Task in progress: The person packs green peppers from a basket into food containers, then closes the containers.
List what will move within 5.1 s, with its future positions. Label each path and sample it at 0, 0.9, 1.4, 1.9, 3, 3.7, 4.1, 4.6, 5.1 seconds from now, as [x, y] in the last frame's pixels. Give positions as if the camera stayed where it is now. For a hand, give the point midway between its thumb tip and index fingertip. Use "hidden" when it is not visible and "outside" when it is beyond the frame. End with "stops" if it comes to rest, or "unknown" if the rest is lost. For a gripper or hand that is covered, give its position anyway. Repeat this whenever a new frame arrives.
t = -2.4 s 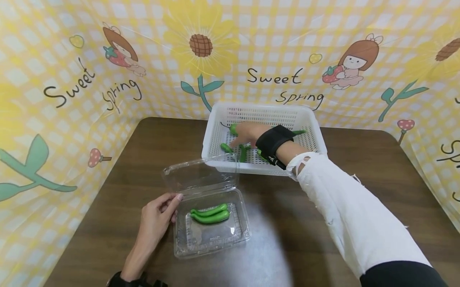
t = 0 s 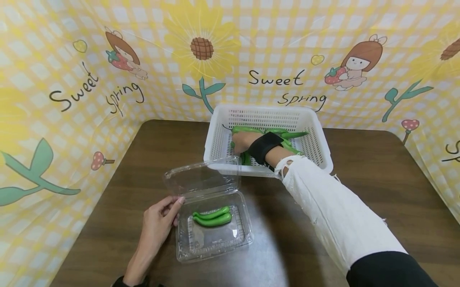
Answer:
pair of slender green peppers: [242, 155] [244, 141] [247, 137] [257, 137] [269, 142] [276, 152] [273, 158] [271, 166] [261, 176]
right hand: [232, 151] [231, 136] [233, 130] [242, 131] [253, 136] [257, 144] [256, 152] [255, 163] [246, 174]

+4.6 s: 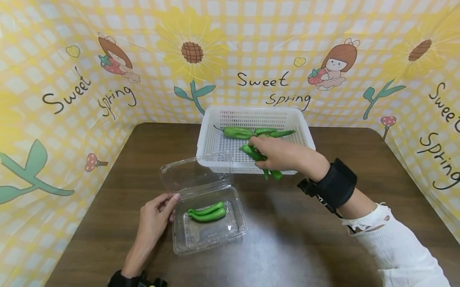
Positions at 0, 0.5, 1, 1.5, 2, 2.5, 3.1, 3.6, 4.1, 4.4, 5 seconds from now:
pair of slender green peppers: [259, 161] [251, 171] [241, 179] [229, 189] [216, 201] [203, 215] [202, 224] [205, 233] [205, 235] stops
right hand: [245, 158] [237, 169] [228, 179] [214, 187] [204, 201] [197, 213] [196, 223] [198, 228] [199, 231] [200, 231] [202, 232]

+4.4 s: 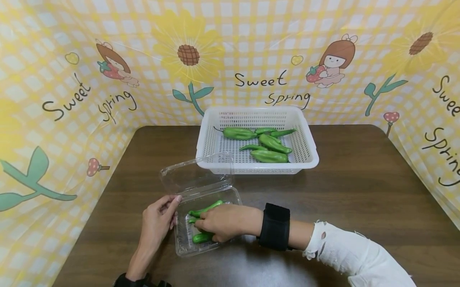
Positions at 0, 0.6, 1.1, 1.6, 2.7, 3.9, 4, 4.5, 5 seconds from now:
pair of slender green peppers: [206, 237] [207, 239] [212, 239] [216, 235] stops
pair of pointed green peppers: [279, 133] [279, 133] [279, 133] [279, 133] [279, 133] [279, 133] [279, 133] [266, 133] [265, 135]
right hand: [200, 232] [202, 234] [200, 225] [204, 213] [240, 134] [262, 120] [262, 121] [263, 129] [263, 135]

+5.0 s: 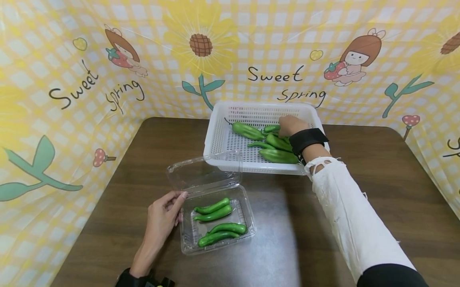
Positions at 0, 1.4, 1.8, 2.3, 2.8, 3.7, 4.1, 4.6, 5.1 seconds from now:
pair of pointed green peppers: [277, 133] [273, 134] [273, 134] [274, 133] [271, 130] [271, 130] [274, 133] [274, 142] [270, 152]
right hand: [273, 133] [271, 136] [271, 138] [272, 136] [268, 133] [268, 132] [270, 136] [268, 142] [265, 154]

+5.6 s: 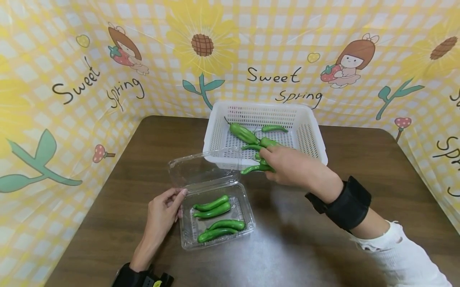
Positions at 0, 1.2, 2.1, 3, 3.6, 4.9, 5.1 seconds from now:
pair of pointed green peppers: [261, 166] [225, 207] [214, 220] [212, 220] [214, 218] stops
right hand: [258, 168] [223, 201] [208, 213] [205, 212] stops

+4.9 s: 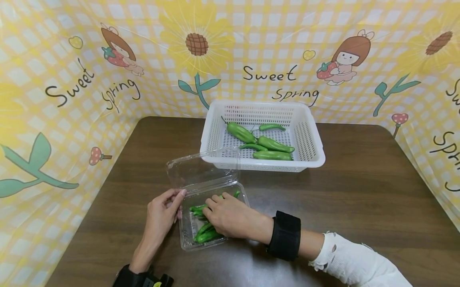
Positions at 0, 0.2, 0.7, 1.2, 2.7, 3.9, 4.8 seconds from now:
right hand: [203, 214] [202, 214] [202, 214] [202, 216] [233, 166] [252, 123] [250, 141]

